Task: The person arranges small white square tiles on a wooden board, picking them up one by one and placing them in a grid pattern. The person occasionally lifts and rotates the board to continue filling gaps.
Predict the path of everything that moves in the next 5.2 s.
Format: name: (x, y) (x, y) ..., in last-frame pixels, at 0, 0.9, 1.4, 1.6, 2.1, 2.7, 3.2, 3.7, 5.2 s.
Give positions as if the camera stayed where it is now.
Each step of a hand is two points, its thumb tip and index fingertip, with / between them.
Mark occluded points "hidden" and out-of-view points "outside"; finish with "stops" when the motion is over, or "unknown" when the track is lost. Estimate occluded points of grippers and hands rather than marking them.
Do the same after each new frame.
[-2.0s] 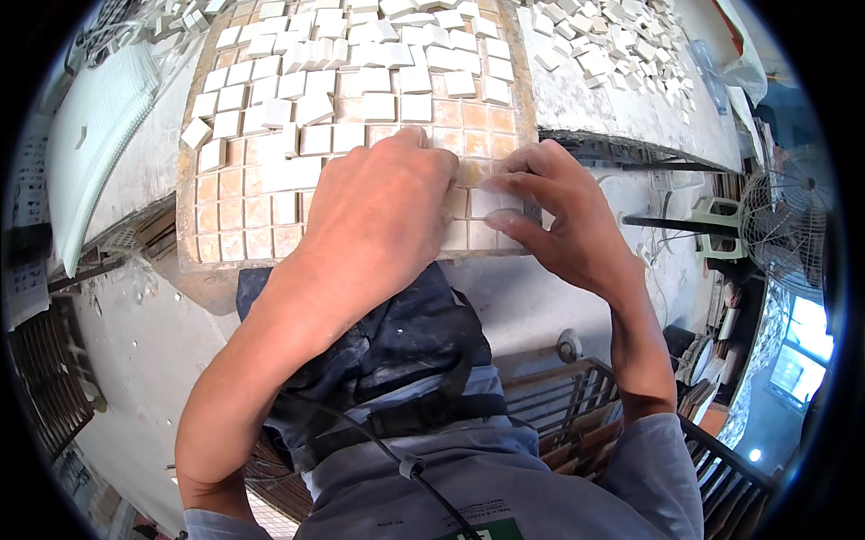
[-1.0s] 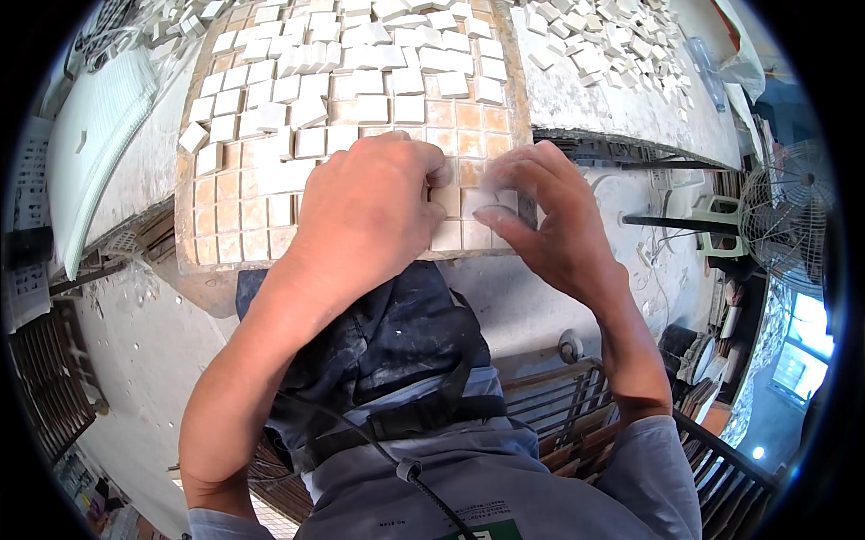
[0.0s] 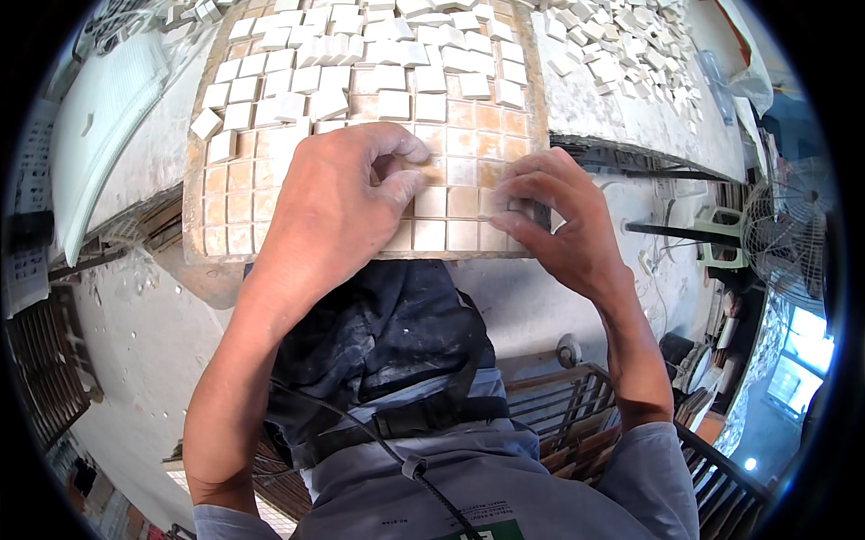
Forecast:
left hand: (412, 180)/(409, 160) (406, 174)/(405, 165) (396, 216)/(417, 220) (377, 230)/(446, 275) (205, 465)/(238, 474) (279, 456)/(280, 455) (239, 449)/(239, 441) (179, 399)/(176, 386) (296, 265)/(354, 242)
right hand: (505, 221)/(512, 197) (494, 212)/(495, 187) (482, 220)/(489, 196) (436, 288)/(422, 260) (480, 160)/(460, 159) (553, 166)/(537, 155) (577, 200)/(573, 199) (592, 225)/(588, 221) (368, 298)/(332, 251)

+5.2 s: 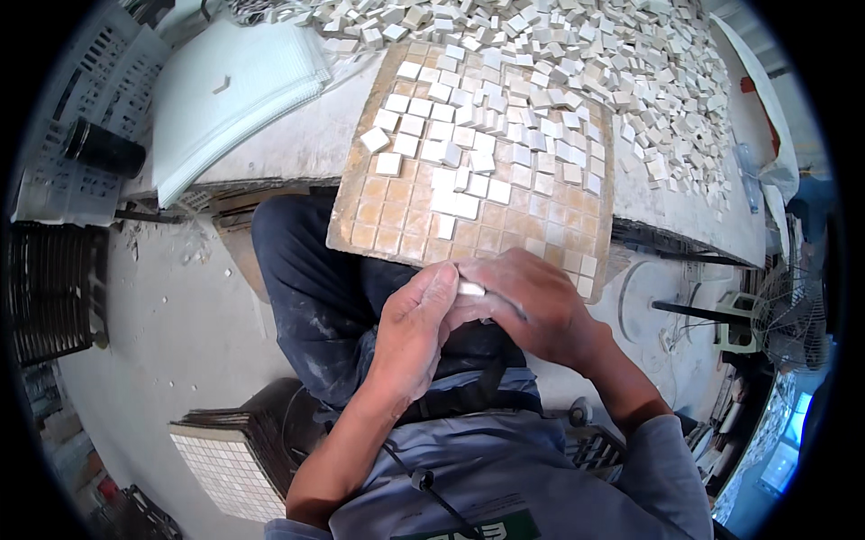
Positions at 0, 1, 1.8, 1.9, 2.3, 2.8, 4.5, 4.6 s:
left hand: (445, 269)/(480, 265) (317, 487)/(318, 489) (358, 249)/(361, 216) (404, 174)/(411, 137) (494, 65)/(498, 38) (528, 60)/(534, 42) (512, 187)/(509, 164) (511, 191)/(508, 167)
right hand: (483, 306)/(475, 266) (513, 284)/(500, 278) (553, 189)/(553, 162) (560, 154)/(562, 125) (560, 79)/(573, 49) (545, 74)/(550, 37) (623, 176)/(609, 166) (623, 187)/(610, 177)

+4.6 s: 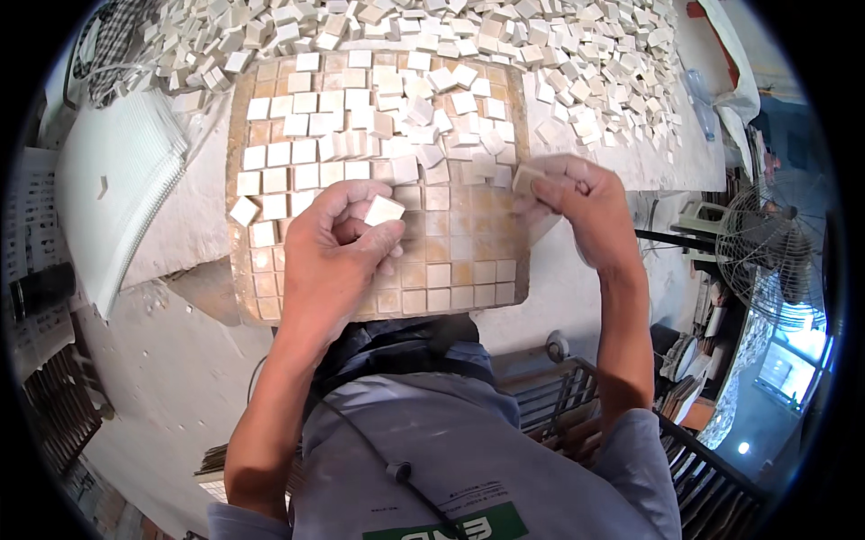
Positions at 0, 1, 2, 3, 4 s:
small white square tile: (384, 211) (414, 249) (484, 240) hidden hidden
small white square tile: (526, 180) hidden hidden (505, 248) (505, 248)
left hand: (397, 228)/(390, 196) (427, 263)/(418, 233) (436, 262)/(440, 234) (467, 259)/(470, 241) (413, 268)/(431, 241)
right hand: (540, 178)/(524, 163) (515, 246)/(511, 235) (496, 235)/(492, 225) (523, 202)/(522, 185) (472, 284)/(465, 263)

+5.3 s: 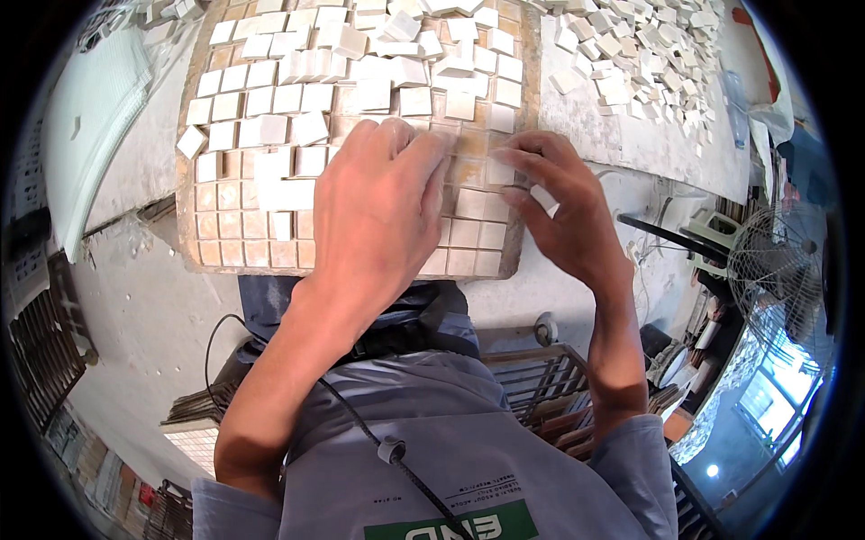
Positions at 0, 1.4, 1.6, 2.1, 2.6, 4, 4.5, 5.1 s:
small white square tile: (459, 105) (456, 150) (443, 181) (440, 199) hidden hidden hidden hidden
small white square tile: hidden hidden hidden hidden hidden (405, 179) (199, 242) (277, 171)
left hand: (434, 169)/(446, 146) (381, 164)/(397, 134) (380, 154)/(397, 132) (389, 167)/(403, 145) (421, 215)/(442, 195) (376, 177)/(405, 184) (167, 241)/(212, 226) (315, 157)/(313, 141)
right hand: (518, 189)/(508, 155) (464, 171)/(470, 138) (457, 203)/(456, 175) (458, 210)/(452, 188) (470, 82)/(473, 52) (425, 203)/(431, 150) (433, 115)/(448, 88) (442, 70)/(453, 60)

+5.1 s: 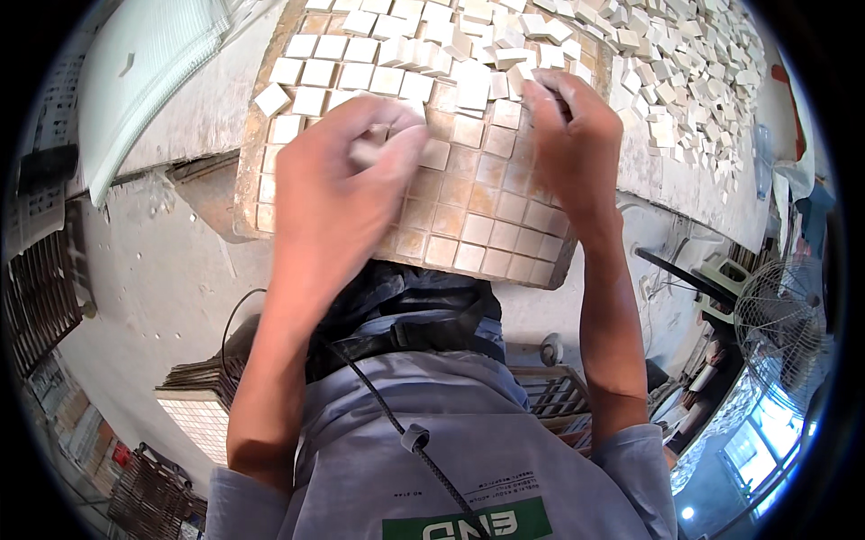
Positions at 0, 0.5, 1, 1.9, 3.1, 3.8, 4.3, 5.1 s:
small white square tile: (368, 148) (340, 195) (318, 238) (353, 248) (366, 243) (347, 252) stops
small white square tile: (520, 81) (515, 145) (484, 179) (482, 199) (483, 201) hidden hidden hidden
small white square tile: (472, 92) (471, 94) (364, 202) (399, 219) (402, 209) (383, 220) (386, 223) (377, 226)
small white square tile: hidden hidden hidden hidden hidden (459, 181) (448, 216) (448, 222)
left hand: (411, 143)/(409, 127) (458, 117)/(450, 79) (370, 222)/(350, 188) (399, 240)/(382, 203) (405, 232)/(389, 194) (384, 242)/(367, 206) stops
right hand: (528, 89)/(537, 81) (536, 144)/(526, 150) (507, 172)/(504, 178) (502, 187)/(504, 180) (520, 99)/(530, 68) (480, 179)/(476, 167) (467, 211)/(476, 214) (461, 176)/(466, 153)

